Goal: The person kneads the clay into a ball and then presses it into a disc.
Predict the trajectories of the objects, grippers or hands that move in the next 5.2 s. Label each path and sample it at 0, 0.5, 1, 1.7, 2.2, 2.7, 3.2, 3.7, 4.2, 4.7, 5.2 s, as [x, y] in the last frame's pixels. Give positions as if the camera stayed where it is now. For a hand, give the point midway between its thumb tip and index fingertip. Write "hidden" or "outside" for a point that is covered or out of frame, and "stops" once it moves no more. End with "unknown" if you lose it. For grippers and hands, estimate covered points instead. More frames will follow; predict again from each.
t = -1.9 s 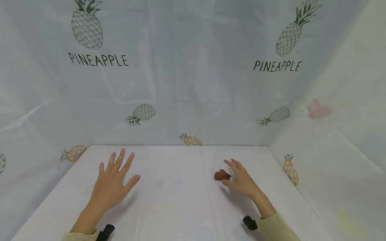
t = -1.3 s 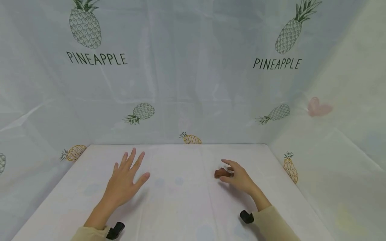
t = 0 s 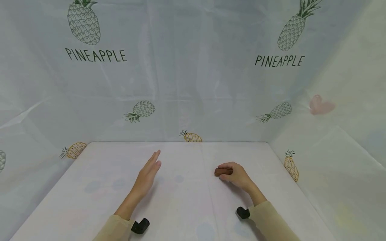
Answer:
brown lump of clay: [223, 172] [223, 170] [224, 169] [215, 167] [200, 167] [190, 168] [186, 167] [183, 168] stops
left hand: [159, 157] [162, 154] [164, 154] [166, 152] [170, 149] [172, 147] [167, 145] stops
right hand: [221, 174] [221, 172] [221, 171] [212, 169] [197, 169] [187, 169] [182, 169] [180, 170] [179, 172] stops

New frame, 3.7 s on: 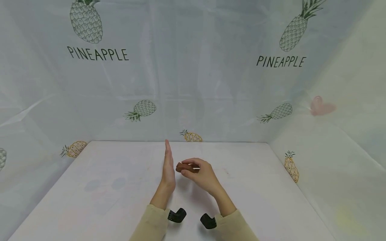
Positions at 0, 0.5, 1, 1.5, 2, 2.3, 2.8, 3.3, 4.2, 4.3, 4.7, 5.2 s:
brown lump of clay: [185, 167] [184, 169] [184, 171] [185, 170] [186, 171] [186, 171] [197, 174] [181, 174] [194, 170] [195, 170] [187, 172] [184, 175]
left hand: [166, 146] [167, 145] [169, 146] [169, 147] [167, 146] [170, 146] [183, 151] [162, 142] [183, 148] [183, 149] [173, 146] [169, 147]
right hand: [181, 169] [180, 172] [180, 172] [178, 170] [179, 164] [189, 155] [208, 148] [188, 158] [206, 140] [206, 141] [199, 148] [199, 150]

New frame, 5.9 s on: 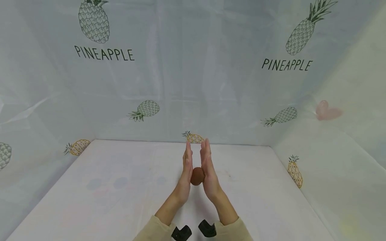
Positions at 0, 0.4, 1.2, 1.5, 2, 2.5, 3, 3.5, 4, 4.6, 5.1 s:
brown lump of clay: [197, 176] [191, 177] [189, 178] [194, 178] [187, 179] [186, 180] [193, 179] [190, 180] [186, 180] [196, 179] [198, 180]
left hand: [188, 151] [178, 147] [176, 147] [180, 149] [172, 146] [172, 147] [183, 151] [179, 148] [174, 147] [187, 152] [189, 152]
right hand: [209, 148] [201, 151] [203, 151] [209, 149] [199, 152] [198, 153] [205, 150] [200, 153] [198, 153] [212, 147] unknown

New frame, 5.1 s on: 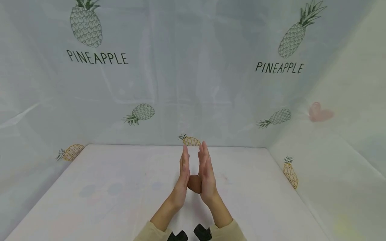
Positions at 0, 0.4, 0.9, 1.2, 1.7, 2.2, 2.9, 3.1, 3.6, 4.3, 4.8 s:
brown lump of clay: [194, 183] [183, 185] [187, 185] [193, 185] [186, 185] [177, 184] [189, 185] [192, 185] [189, 183] [185, 186] [199, 188]
left hand: [184, 155] [169, 152] [176, 154] [182, 156] [174, 152] [162, 149] [182, 155] [184, 155] [175, 152] [173, 152] [192, 160]

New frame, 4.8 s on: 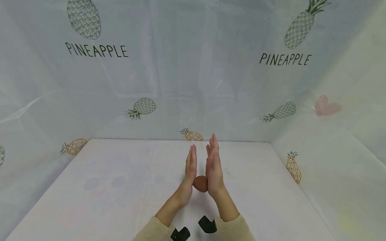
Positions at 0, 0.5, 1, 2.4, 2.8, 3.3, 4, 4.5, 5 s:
brown lump of clay: [201, 183] [197, 184] [186, 183] [188, 181] [184, 181] [185, 180] [195, 183] [186, 182] [184, 183]
left hand: [194, 156] [188, 154] [173, 147] [178, 148] [173, 146] [176, 146] [189, 152] [178, 147] [176, 146]
right hand: [217, 142] [207, 146] [194, 150] [199, 149] [193, 150] [197, 148] [207, 144] [194, 150] [194, 149]

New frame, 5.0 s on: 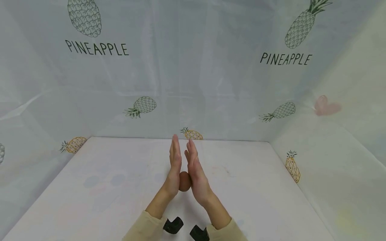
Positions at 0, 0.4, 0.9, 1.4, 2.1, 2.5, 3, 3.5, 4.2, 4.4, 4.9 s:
brown lump of clay: [185, 181] [193, 183] [193, 182] [184, 183] [195, 180] [196, 180] [187, 179] [188, 177] [194, 178] [192, 179] [182, 179]
left hand: [176, 145] [188, 150] [186, 151] [171, 145] [188, 151] [188, 151] [179, 147] [181, 147] [188, 152] [185, 151] [168, 143]
right hand: [194, 148] [205, 144] [204, 145] unknown

